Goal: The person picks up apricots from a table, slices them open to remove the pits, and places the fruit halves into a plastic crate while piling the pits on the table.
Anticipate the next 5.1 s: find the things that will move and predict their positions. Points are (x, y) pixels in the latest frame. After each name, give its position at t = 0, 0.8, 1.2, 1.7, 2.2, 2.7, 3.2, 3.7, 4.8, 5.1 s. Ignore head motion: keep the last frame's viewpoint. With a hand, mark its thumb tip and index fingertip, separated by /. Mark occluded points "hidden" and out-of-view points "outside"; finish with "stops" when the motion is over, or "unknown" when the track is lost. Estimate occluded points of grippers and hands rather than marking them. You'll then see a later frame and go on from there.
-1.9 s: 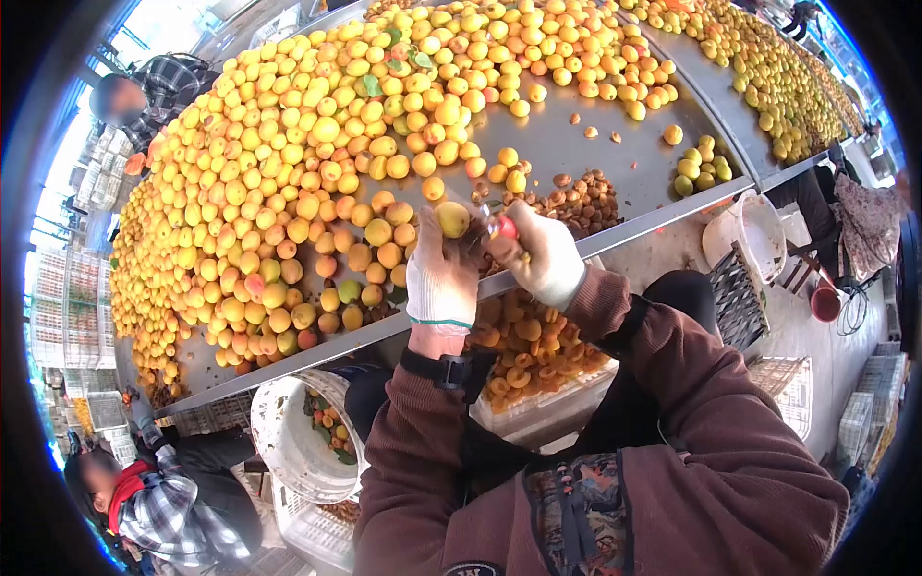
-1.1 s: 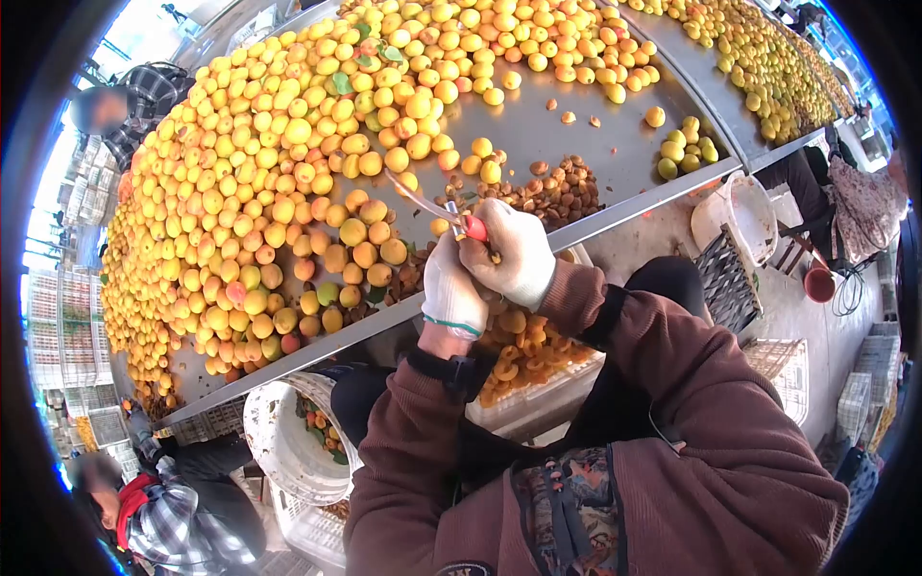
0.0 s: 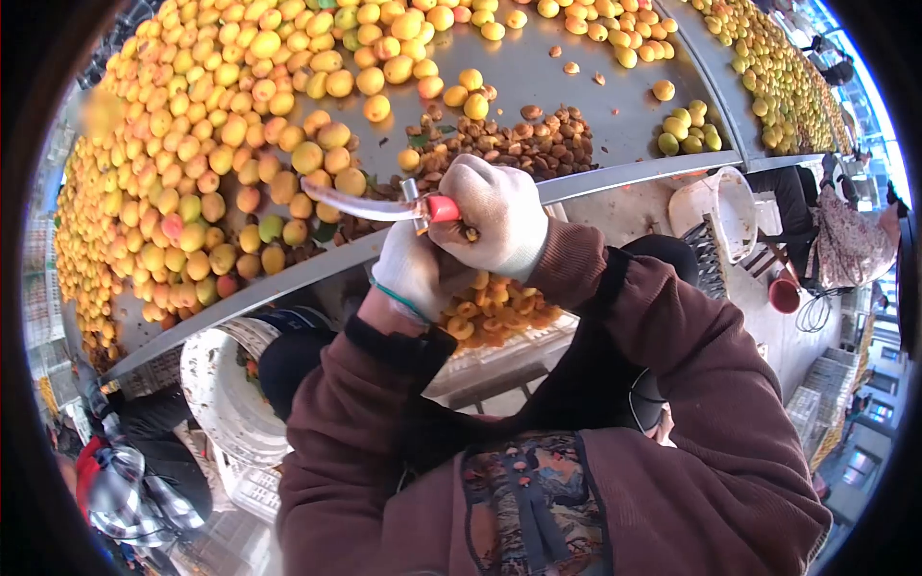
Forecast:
red-handled curved knife: (406, 210) (429, 195) (423, 205) (423, 191) (420, 174) (428, 177) (430, 194) (428, 187) (422, 161) (428, 165)
yellow-green apricot: hidden (397, 175) (389, 181) (396, 173) (392, 153) (388, 158) (395, 177) (395, 171) (386, 141) (409, 147)
left hand: (429, 194)/(458, 199) (341, 158)/(415, 159) (333, 165)/(411, 165) (362, 155)/(401, 148) (404, 162)/(406, 142) (392, 164)/(351, 120) (387, 163)/(389, 133) (368, 165)/(401, 138) (383, 132)/(391, 117) (371, 138)/(423, 147)
right hand: (435, 220)/(450, 199) (434, 222)/(446, 220) (426, 233)/(419, 204) (427, 229)/(428, 211) (433, 210)/(430, 202) (441, 213)/(446, 215) (435, 224)/(450, 222) (435, 221)/(449, 221) (422, 194)/(418, 187) (425, 192)/(432, 191)

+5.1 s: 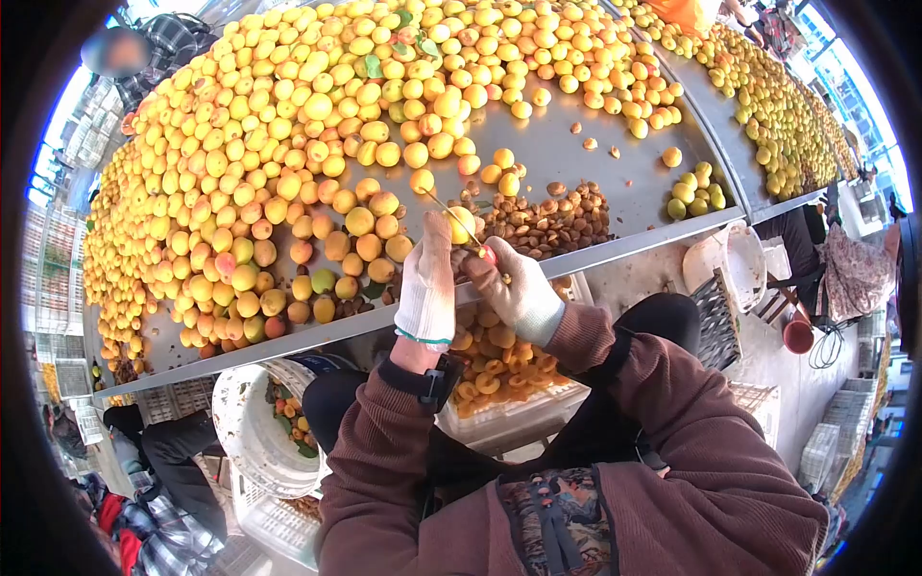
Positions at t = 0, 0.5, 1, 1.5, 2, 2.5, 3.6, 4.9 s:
red-handled curved knife: (474, 240) (470, 250) (458, 254) (497, 204) (489, 219) (496, 254) (475, 239) (564, 172)
yellow-green apricot: (458, 225) (452, 229) (440, 238) (455, 258) (470, 279) (484, 299) (471, 265) (491, 277)
left hand: (429, 216)/(468, 224) (442, 223)/(461, 221) (461, 236)/(448, 228) (493, 244)/(490, 233) (484, 246)/(495, 241) (474, 259)/(500, 274) (443, 237)/(475, 237) (497, 253)/(498, 237)
right hand: (472, 264)/(475, 262) (467, 269)/(477, 264) (466, 276)/(482, 257) (492, 228)/(502, 233) (493, 245)/(509, 247) (484, 274)/(493, 261) (478, 274)/(479, 255) (524, 165)/(530, 214)

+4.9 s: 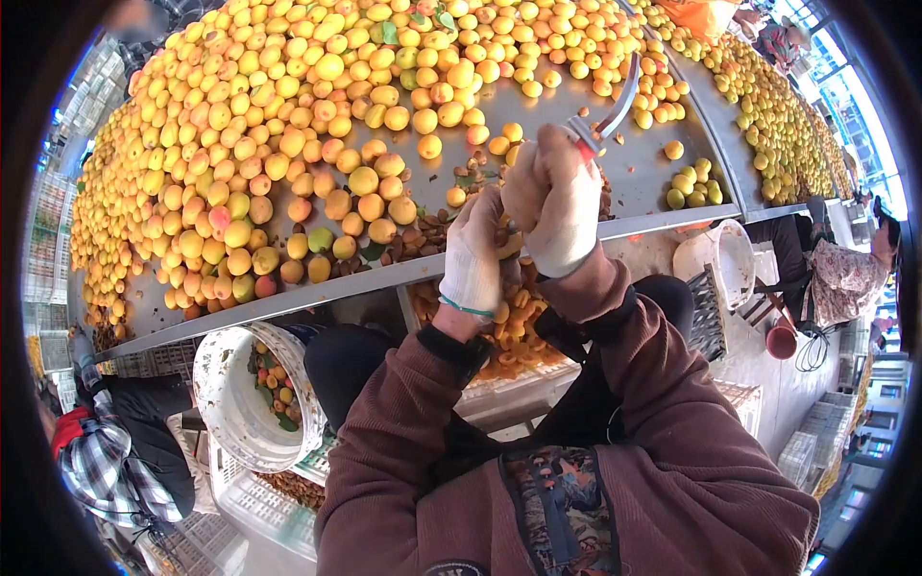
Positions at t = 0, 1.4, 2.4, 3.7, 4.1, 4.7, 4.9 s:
red-handled curved knife: (589, 135) (578, 129) (574, 126) (468, 185) (472, 181) (493, 158) (495, 166)
yellow-green apricot: (506, 235) (509, 242) (489, 222) hidden hidden (442, 194) (453, 199)
left hand: (510, 214)/(512, 199) (497, 206)/(511, 221) (464, 182)/(489, 191) (446, 186)/(454, 178) (450, 197)/(454, 185) (461, 180)/(457, 169) (471, 193)/(466, 176)
right hand: (551, 124)/(553, 172) (545, 125)/(555, 169) (532, 126)/(522, 162) (464, 214)/(473, 180) (468, 220)/(469, 185) (479, 185)/(481, 176) (479, 195)/(485, 182)

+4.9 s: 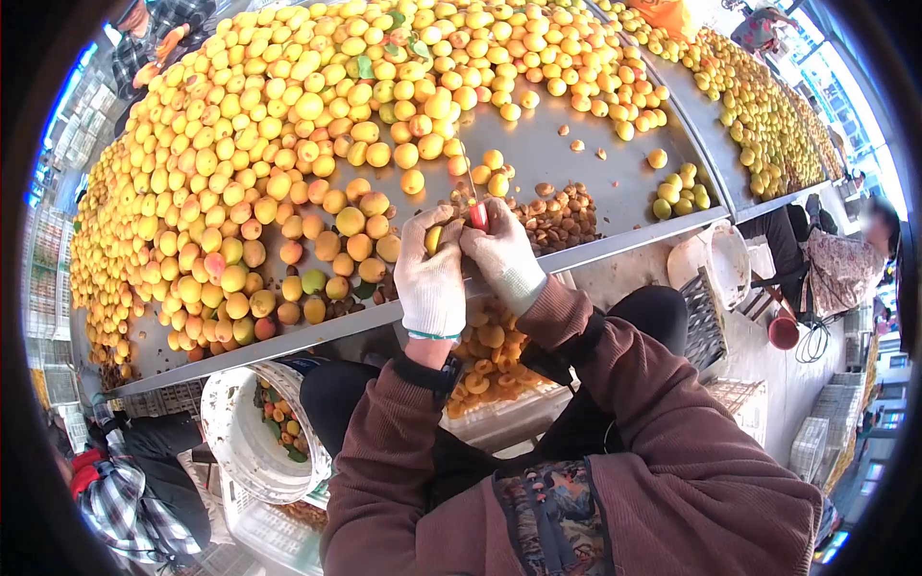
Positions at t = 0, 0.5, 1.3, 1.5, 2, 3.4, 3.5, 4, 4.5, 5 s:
red-handled curved knife: (474, 202) (475, 209) (713, 167) (711, 209) (698, 195) (505, 121) (516, 144) (541, 152) (560, 179) (554, 220)
yellow-green apricot: (435, 238) (410, 233) hidden hidden hidden hidden hidden hidden hidden hidden
bunch of apricots: hidden hidden hidden hidden (452, 89) (476, 162) (488, 183) (507, 189) stops
left hand: (452, 231)/(446, 215) (398, 213)/(404, 211) (271, 236)/(285, 234) (104, 231)/(110, 200) (122, 127)/(133, 107) (450, 152)/(438, 140) (456, 171)/(449, 153) (483, 217)/(476, 177) (483, 214)/(466, 184) (450, 203)/(432, 183)
right hand: (460, 232)/(466, 218) (466, 250)/(459, 236) (708, 187)/(705, 180) (712, 227)/(713, 217) (699, 213)/(694, 198) (507, 130)/(494, 120) (519, 151)/(503, 141) (548, 169)/(548, 157) (552, 196)/(557, 188) (557, 242)/(537, 247)

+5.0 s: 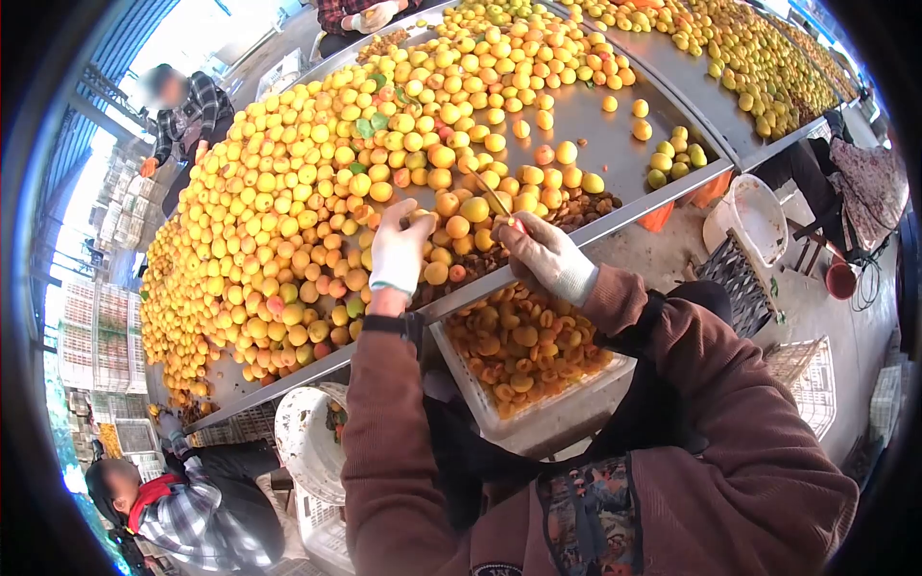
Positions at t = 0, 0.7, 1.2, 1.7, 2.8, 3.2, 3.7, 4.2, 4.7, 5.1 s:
red-handled curved knife: (504, 215) (470, 224) (457, 222) (449, 223) (449, 238) (456, 254) (465, 253) (453, 229) (448, 240) (452, 250)
orange apricot: (422, 219) (456, 233) (442, 232) hidden (427, 231) (431, 243) (442, 237) (432, 232) (427, 236) (431, 242)
left hand: (437, 223)/(424, 210) (428, 229)/(461, 222) (420, 224)/(447, 225) (430, 222)/(434, 221) (435, 229)/(415, 212) (413, 237)/(437, 230) (417, 235)/(444, 226) (429, 233)/(439, 218) (421, 233)/(437, 224) (409, 238)/(450, 227)
right hand: (506, 232)/(500, 240) (473, 239)/(472, 250) (458, 232)/(458, 241) (454, 239)/(458, 234) (454, 257)/(466, 256) (459, 270)/(473, 258) (460, 266)/(463, 245) (459, 255)/(454, 247) (453, 259)/(454, 246) (453, 269)/(460, 253)

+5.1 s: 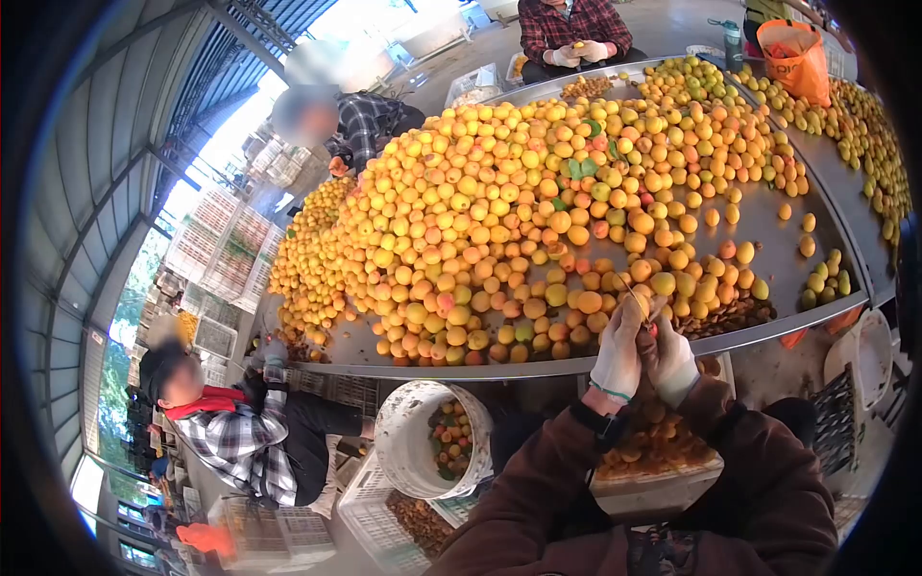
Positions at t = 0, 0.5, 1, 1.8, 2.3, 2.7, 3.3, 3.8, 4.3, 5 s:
red-handled curved knife: (644, 317) (633, 323) (641, 320) (647, 308) (676, 295) (650, 362) (710, 283) (686, 306) (744, 272) (726, 290)
orange apricot: (637, 305) (618, 308) (617, 309) hidden hidden hidden (661, 373) (666, 363) (671, 353) (672, 330)
left hand: (623, 296)/(652, 297) (599, 298)/(633, 310) (604, 303)/(630, 308) (636, 325)/(654, 325) (661, 322)/(661, 315) (650, 345)/(662, 343) (664, 344)/(669, 373) (665, 340)/(690, 358) (656, 325)/(675, 353) (670, 325)/(682, 341)
right hand: (641, 334)/(648, 321) (633, 337)/(645, 325) (641, 336)/(653, 325) (650, 326)/(663, 325) (671, 308)/(677, 316) (659, 356)/(673, 351) (690, 296)/(686, 304) (674, 320)/(667, 326) (721, 281)/(719, 298) (691, 285)/(689, 291)

